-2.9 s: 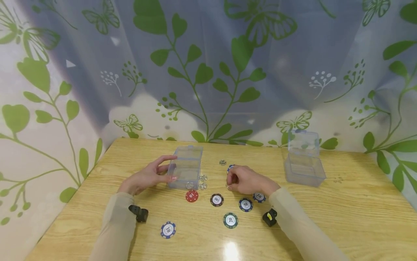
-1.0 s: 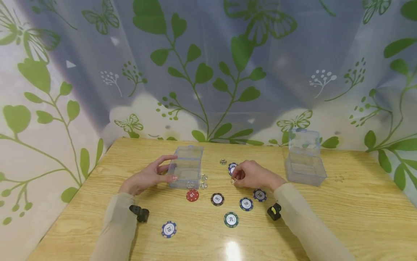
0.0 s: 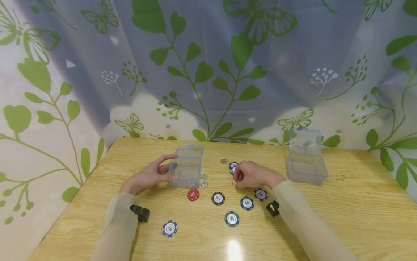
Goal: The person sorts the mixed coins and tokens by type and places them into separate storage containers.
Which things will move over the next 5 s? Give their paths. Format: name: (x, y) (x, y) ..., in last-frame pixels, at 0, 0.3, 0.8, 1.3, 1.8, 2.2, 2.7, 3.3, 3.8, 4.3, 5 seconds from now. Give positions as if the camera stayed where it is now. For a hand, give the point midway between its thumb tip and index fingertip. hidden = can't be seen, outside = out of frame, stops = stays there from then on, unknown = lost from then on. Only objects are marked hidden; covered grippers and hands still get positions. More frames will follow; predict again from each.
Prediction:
silver coin: (235, 182) (235, 183) (235, 185) (233, 181) (233, 181) (233, 182) (233, 182) (232, 183) (233, 183) (233, 183) (223, 179)

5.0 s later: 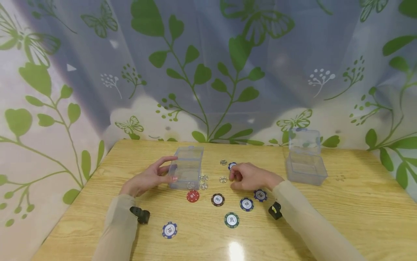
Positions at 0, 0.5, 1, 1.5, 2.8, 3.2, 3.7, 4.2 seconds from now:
right hand: (232, 181) (223, 179) (223, 181) (225, 181) (219, 180) (220, 181) (221, 182) (221, 178)

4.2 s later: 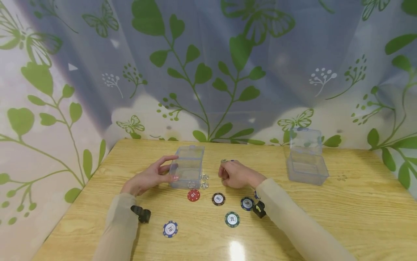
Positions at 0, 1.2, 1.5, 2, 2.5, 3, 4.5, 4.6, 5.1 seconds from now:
silver coin: (223, 181) (227, 178) (227, 171) (211, 160) (197, 166) (191, 172) (191, 176) stops
right hand: (222, 178) (227, 177) (226, 171) (214, 159) (198, 165) (195, 169) (209, 170) (209, 172) (205, 175)

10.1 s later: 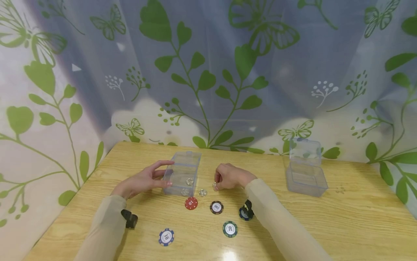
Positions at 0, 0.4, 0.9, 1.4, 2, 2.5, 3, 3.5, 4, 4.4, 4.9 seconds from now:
silver coin: (215, 186) (215, 185) (214, 184) (214, 185) (214, 185) (200, 183) (200, 183) (200, 183) (200, 183) (203, 186) (205, 189)
right hand: (216, 183) (216, 184) (215, 184) (214, 183) (213, 183) (217, 181) (210, 184) (201, 181) (200, 181) (204, 183) (206, 186)

